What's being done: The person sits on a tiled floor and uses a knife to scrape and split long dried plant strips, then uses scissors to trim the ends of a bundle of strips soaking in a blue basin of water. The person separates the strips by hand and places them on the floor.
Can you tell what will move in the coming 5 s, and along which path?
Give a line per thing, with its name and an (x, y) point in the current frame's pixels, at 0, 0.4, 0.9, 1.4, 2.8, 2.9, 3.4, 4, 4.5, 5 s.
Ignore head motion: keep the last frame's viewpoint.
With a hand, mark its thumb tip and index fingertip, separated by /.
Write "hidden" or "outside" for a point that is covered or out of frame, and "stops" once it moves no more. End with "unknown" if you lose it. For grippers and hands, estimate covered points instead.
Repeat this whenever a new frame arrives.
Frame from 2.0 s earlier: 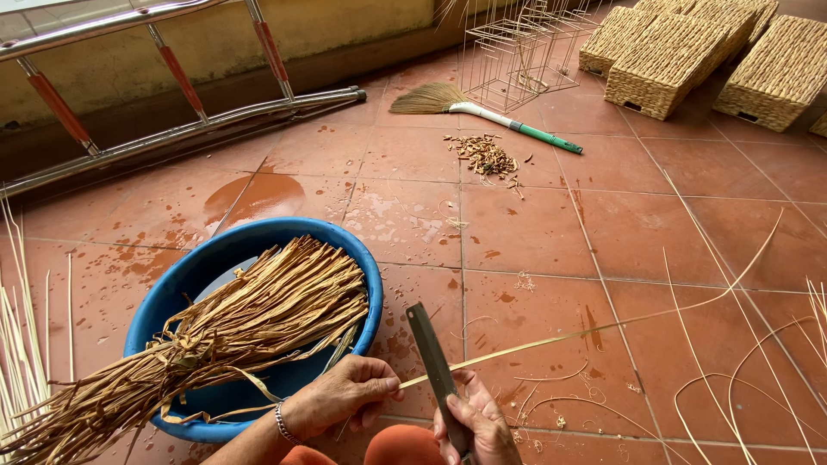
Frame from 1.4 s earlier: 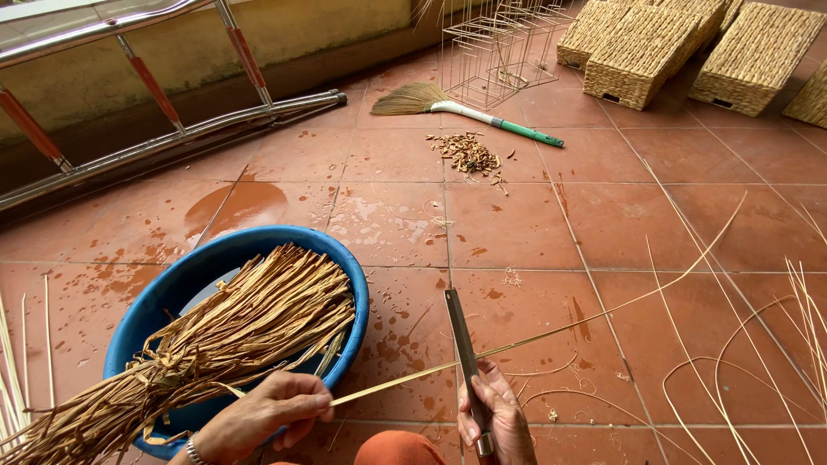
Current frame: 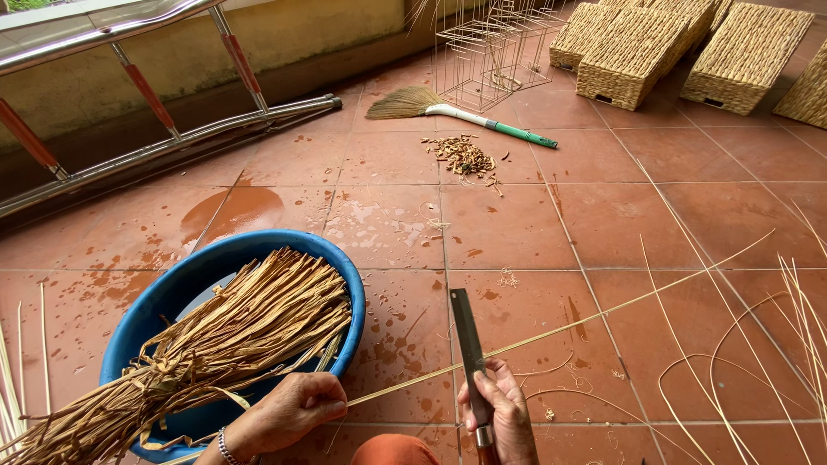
wooden-handled knife: (474, 377) (485, 377) (443, 380) (481, 377) (464, 379) (468, 379) (413, 394) (472, 380) (488, 379) (433, 388)
long thin pale plant strip: (517, 345) (516, 350) (501, 341) (515, 348) (504, 349) (509, 348) (491, 356) (503, 355) (461, 368) (471, 369)
left hand: (345, 412)/(337, 415) (341, 402)/(343, 395) (385, 402)/(379, 402) (365, 404)/(358, 413) (346, 412)/(346, 420) (341, 412)/(340, 420) (382, 403)/(377, 402) (355, 407)/(347, 413) (339, 404)/(340, 397) (378, 393)/(379, 394)
right hand: (480, 374)/(478, 364) (487, 372)/(487, 362) (450, 384)/(449, 372) (488, 374)/(484, 364) (470, 379)/(464, 367) (476, 378)/(471, 367) (426, 401)/(427, 385) (479, 378)/(475, 369) (493, 375)/(491, 366) (443, 393)/(437, 374)

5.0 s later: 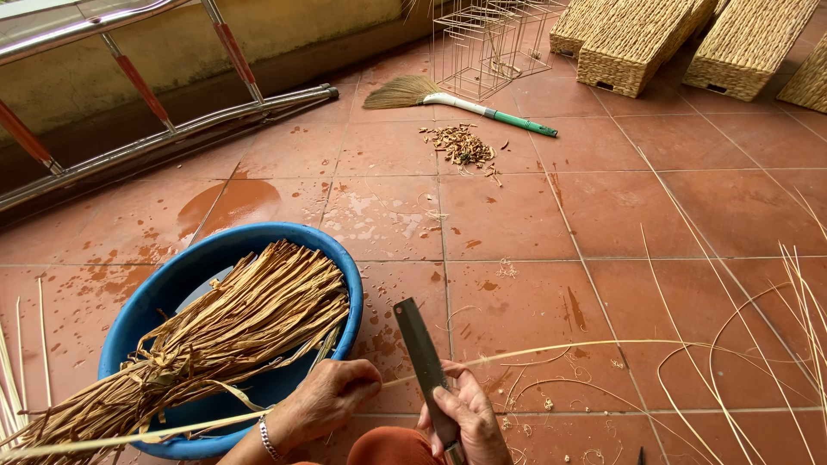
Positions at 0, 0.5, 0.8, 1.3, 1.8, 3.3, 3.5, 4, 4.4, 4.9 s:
wooden-handled knife: (433, 382) (445, 379) (476, 376) (497, 374) (435, 380) (488, 374) (483, 375) (467, 376) (472, 378) (500, 377)
long thin pale plant strip: (472, 363) (469, 369) (441, 375) (445, 374) (462, 369) (427, 375) (425, 382) (418, 386) (414, 390) (407, 386)
left hand: (377, 388)/(378, 388) (364, 393)/(363, 397) (358, 395)/(356, 397) (327, 393)/(328, 400) (390, 397)/(387, 394) (355, 409)/(363, 405) (367, 400)/(369, 400) (367, 404)/(361, 409) (358, 407)/(352, 412) (321, 408)/(319, 408)
right hand: (443, 387)/(437, 368) (457, 381)/(449, 381) (484, 375)/(478, 378) (505, 372)/(494, 375) (449, 386)/(438, 385) (496, 371)/(488, 370) (487, 373)/(479, 370) (474, 377)/(468, 376) (482, 377)/(474, 381) (509, 373)/(499, 378)

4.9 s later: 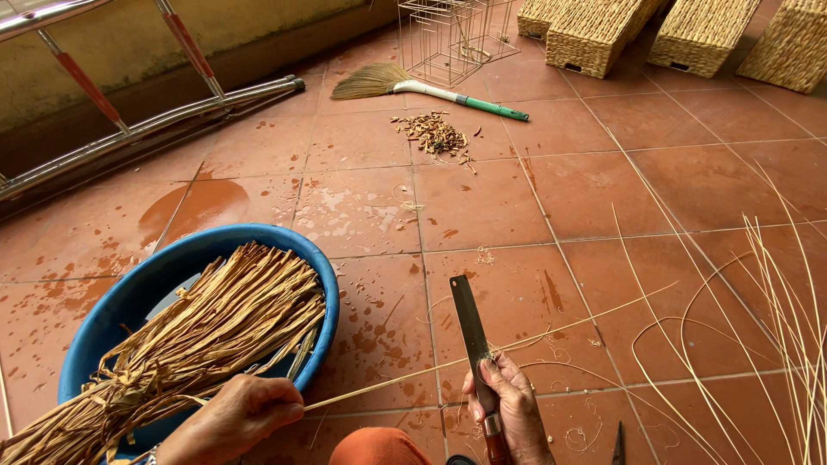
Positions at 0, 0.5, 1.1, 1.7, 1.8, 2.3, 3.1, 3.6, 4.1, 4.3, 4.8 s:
wooden-handled knife: (481, 366) (478, 366) (484, 367) (521, 369) (522, 369) (558, 374) (544, 376) (428, 376) (409, 380) (418, 376) (474, 363)
long thin pale plant strip: (388, 382) (372, 380) (379, 386) (383, 382) (384, 380) (377, 376) (339, 361) (390, 360) (446, 359) (456, 358) (496, 350)
left hand: (298, 413)/(297, 414) (301, 407)/(305, 396) (326, 408)/(321, 405) (289, 406)/(280, 408) (283, 404)/(277, 406) (255, 390)/(252, 388) (309, 363)/(308, 361) (372, 368)/(374, 373) (386, 393)/(386, 396) (386, 398)/(384, 400) (371, 399)/(369, 402)
right hand: (489, 361)/(480, 366) (482, 362)/(473, 362) (493, 367)/(482, 369) (528, 365)/(514, 367) (534, 365)/(522, 371) (568, 369)/(555, 371) (555, 383)/(538, 358) (443, 393)/(430, 357) (425, 391)/(419, 373) (434, 388)/(429, 374) (484, 367)/(475, 359)

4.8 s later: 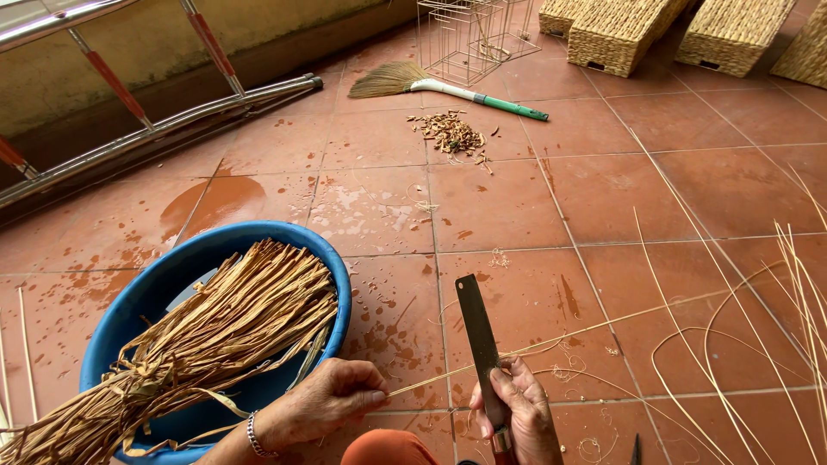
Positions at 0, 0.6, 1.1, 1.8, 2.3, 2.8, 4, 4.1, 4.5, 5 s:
wooden-handled knife: (487, 367) (498, 369) (542, 372) (594, 386) (602, 392) (560, 412) hidden hidden hidden hidden
long thin pale plant strip: (510, 354) (525, 357) (515, 363) (483, 370) (436, 368) (263, 284) (586, 224) (585, 242) (449, 332) (442, 237)
left hand: (384, 399)/(382, 403) (375, 399)/(374, 406) (352, 392)/(349, 402) (292, 380)/(288, 382) (229, 343)/(227, 343) (234, 299)/(236, 295) (561, 252)/(558, 241) (553, 261)/(543, 238) (329, 400)/(330, 388) (378, 304)/(372, 307)
right hand: (498, 372)/(489, 363) (507, 374)/(498, 368) (555, 371)/(546, 362) (602, 379)/(592, 368) (617, 386)/(605, 375) (571, 400)/(562, 388) (403, 367)/(401, 337) (419, 345)/(406, 337) (584, 269)/(567, 275) (453, 312)/(441, 299)

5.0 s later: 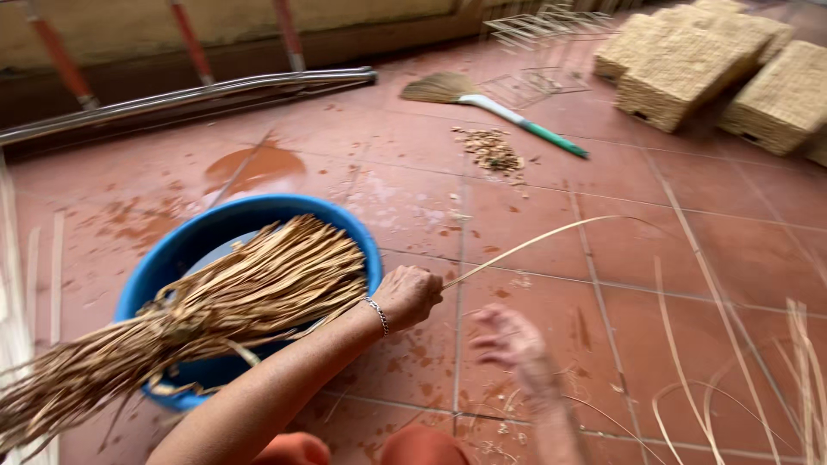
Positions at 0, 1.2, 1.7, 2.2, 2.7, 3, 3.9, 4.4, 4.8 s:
long thin pale plant strip: (510, 252) outside outside hidden hidden hidden hidden hidden hidden
black-handled scissors: outside outside outside outside hidden hidden (276, 287) (297, 309) (292, 318)
tied bundle of brown dried stalks: (213, 316) (213, 316) (213, 316) (213, 316) (213, 316) (229, 317) (241, 301) (247, 312) (259, 328)
left hand: (437, 300)/(430, 301) (431, 358)/(443, 331) (416, 358)/(427, 340) (395, 341)/(399, 328) (315, 310)/(315, 304) (195, 294)/(195, 294) (190, 306)/(195, 302) (199, 298)/(198, 296) (209, 303)/(203, 300)
right hand: (508, 323)/(496, 310) outside outside outside (520, 456)/(527, 455) (507, 406)/(512, 406) (329, 292)/(321, 310) (332, 328)/(334, 335) (322, 346)/(329, 337)

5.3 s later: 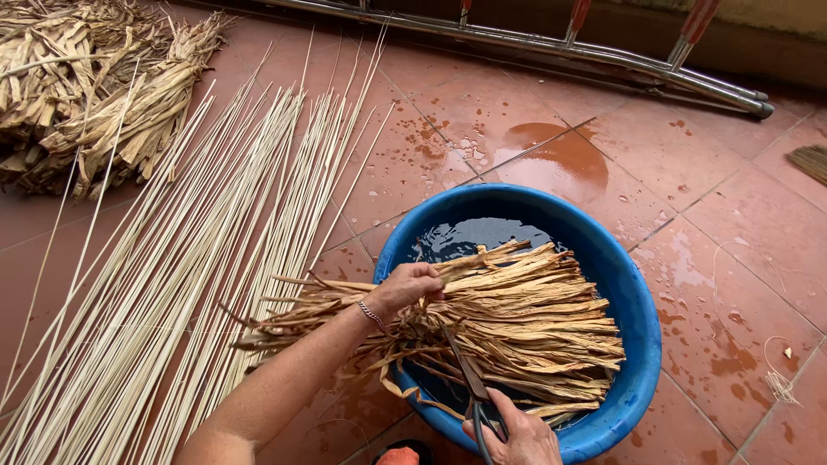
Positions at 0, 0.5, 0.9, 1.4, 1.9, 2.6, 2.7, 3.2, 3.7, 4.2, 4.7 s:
black-handled scissors: (476, 390) (467, 381) (481, 380) (520, 333) (507, 324) (507, 329) (519, 329) (540, 332) (553, 349) (559, 377) (660, 410)
tied bundle of brown dried stalks: (446, 316) (444, 309) (442, 317) (456, 349) (459, 350) (457, 357) (458, 356) (456, 357) (446, 324) (445, 306) (421, 276)
left hand: (444, 287)/(440, 288) (443, 273)/(441, 260) (454, 256)/(455, 250) (497, 329)/(496, 322) (458, 359)/(451, 335) (457, 349)/(467, 336) (454, 351)/(460, 335) (459, 369)/(459, 361) (392, 260)/(402, 270) (396, 355)/(422, 292) (369, 260)/(405, 243)
right hand: (469, 425)/(491, 386) (462, 414)/(486, 380) (480, 409)/(507, 382) (478, 346)/(502, 321) (472, 331)/(495, 315) (477, 330)/(502, 316) (485, 328)/(511, 318) (505, 330)/(527, 321) (518, 350)/(535, 339) (530, 377)/(539, 362) (611, 403)/(623, 388)

